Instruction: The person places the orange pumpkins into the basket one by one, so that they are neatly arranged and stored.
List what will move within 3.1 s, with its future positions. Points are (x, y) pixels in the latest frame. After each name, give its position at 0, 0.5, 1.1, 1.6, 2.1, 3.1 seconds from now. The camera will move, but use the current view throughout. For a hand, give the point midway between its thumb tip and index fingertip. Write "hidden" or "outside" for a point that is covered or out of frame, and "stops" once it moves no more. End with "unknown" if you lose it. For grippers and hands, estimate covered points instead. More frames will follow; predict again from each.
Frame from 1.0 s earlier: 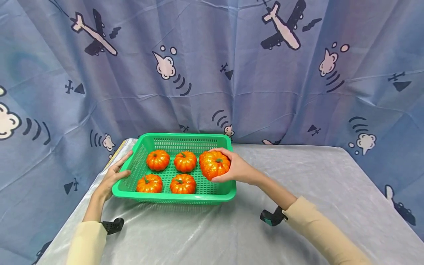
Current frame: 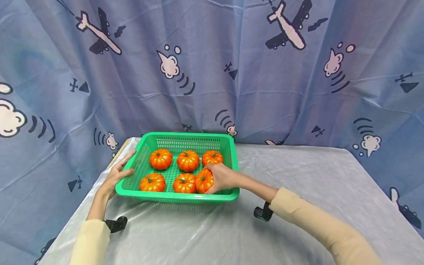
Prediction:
right hand: (211, 183) (211, 184) (212, 182) (214, 182) (215, 183) (221, 176)

